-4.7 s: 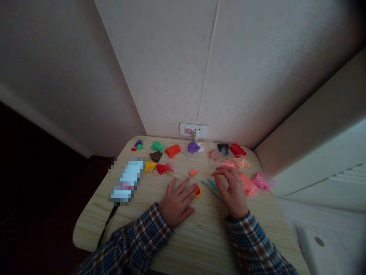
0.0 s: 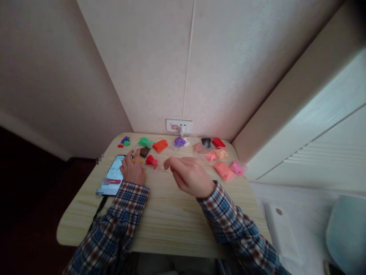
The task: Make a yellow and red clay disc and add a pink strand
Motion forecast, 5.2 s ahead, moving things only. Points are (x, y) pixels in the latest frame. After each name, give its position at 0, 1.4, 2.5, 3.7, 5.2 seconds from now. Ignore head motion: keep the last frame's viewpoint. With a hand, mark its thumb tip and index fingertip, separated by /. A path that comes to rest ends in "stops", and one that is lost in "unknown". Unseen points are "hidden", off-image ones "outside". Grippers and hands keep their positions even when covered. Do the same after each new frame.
yellow clay bag: (134, 160) (152, 162) (156, 164) (159, 175) (161, 175)
left hand: (139, 165)/(139, 150) (152, 160)/(156, 159) (156, 162)/(152, 165) (164, 181)/(164, 170) (166, 174)/(167, 165)
right hand: (174, 170)/(164, 171) (186, 165)/(179, 166) (189, 168)/(187, 170) (187, 166)/(186, 169) (166, 177)/(167, 179)

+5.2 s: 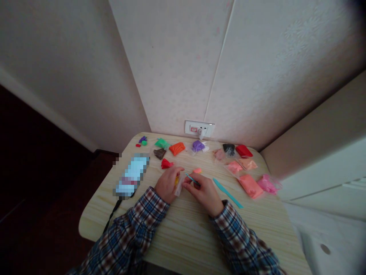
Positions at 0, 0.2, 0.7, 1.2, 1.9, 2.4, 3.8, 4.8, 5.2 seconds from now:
yellow clay bag: (178, 183) (178, 181) (172, 175) hidden hidden hidden (158, 172) stops
thin teal sculpting tool: (193, 180) (191, 179) (246, 167) (250, 173) (228, 166) (224, 161) (204, 176) (209, 175) (210, 177)
large salmon clay packet: (250, 186) (250, 186) (248, 177) (245, 184) (225, 175) (216, 167) (181, 187) (186, 181) (185, 178)
peach clay bag: (248, 163) (248, 163) (261, 161) stops
left hand: (182, 180)/(184, 171) (181, 178)/(184, 170) (175, 176)/(175, 164) (175, 172)/(177, 172) (175, 170)/(176, 170) (176, 172)/(174, 162) (187, 183)/(189, 180) (189, 188)/(186, 176) (185, 181)/(183, 165)
right hand: (183, 184)/(184, 186) (186, 181)/(186, 183) (241, 175)/(244, 171) (243, 189)/(250, 181) (221, 177)/(227, 169) (211, 171)/(218, 160) (192, 179)/(191, 182) (196, 178)/(197, 183) (194, 182)/(197, 186)

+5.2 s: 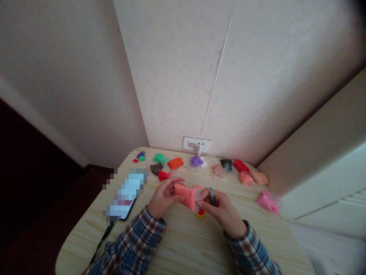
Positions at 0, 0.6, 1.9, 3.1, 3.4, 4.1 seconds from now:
thin teal sculpting tool: (212, 195) (197, 204) (251, 175) (209, 196) stops
large salmon clay packet: (187, 196) (194, 187) (231, 197) stops
small light pink clay bag: (246, 179) (246, 179) (245, 179) (182, 194) stops
left hand: (186, 199)/(183, 181) (192, 203)/(186, 193) (181, 194)/(184, 195) (184, 201)/(184, 183) stops
right hand: (196, 201)/(199, 206) (193, 204)/(191, 206) (242, 176)/(252, 172) (197, 199)/(195, 201) (197, 199)/(195, 201) (198, 202)/(195, 202)

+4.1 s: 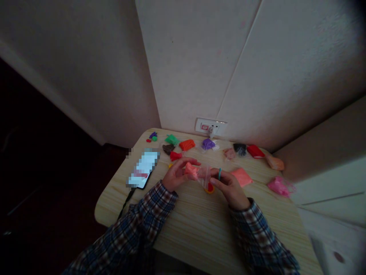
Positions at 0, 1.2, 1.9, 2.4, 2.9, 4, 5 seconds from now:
thin teal sculpting tool: (220, 174) (216, 175) (206, 182) (202, 183) (200, 188) (211, 172) (203, 174)
small light pink clay bag: (194, 172) (196, 168) (204, 168) (207, 168) (204, 170) (191, 169) (192, 172)
left hand: (195, 178)/(196, 163) (199, 176)/(194, 156) (203, 182)/(200, 175) (198, 177)/(199, 176) (195, 174)/(194, 176) (198, 175)/(193, 165) (198, 175)/(197, 169)
right hand: (209, 179)/(205, 179) (204, 178)/(205, 183) (203, 181)/(200, 182) (202, 181)/(200, 180) (199, 185)/(199, 190) (209, 176)/(207, 177) (206, 178)/(208, 182)

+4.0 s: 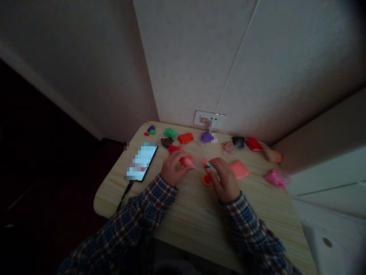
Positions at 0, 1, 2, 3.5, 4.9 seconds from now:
thin teal sculpting tool: (209, 164) (201, 166) (201, 173) (203, 162) hidden
left hand: (195, 167)/(191, 157) (195, 167)/(194, 161) (198, 172)/(195, 166) (190, 162)/(188, 155) (195, 169)/(198, 163)
right hand: (206, 168)/(204, 169) (204, 170)/(206, 174) (200, 171)/(204, 176) (207, 167)/(208, 168) (200, 170)/(202, 174)

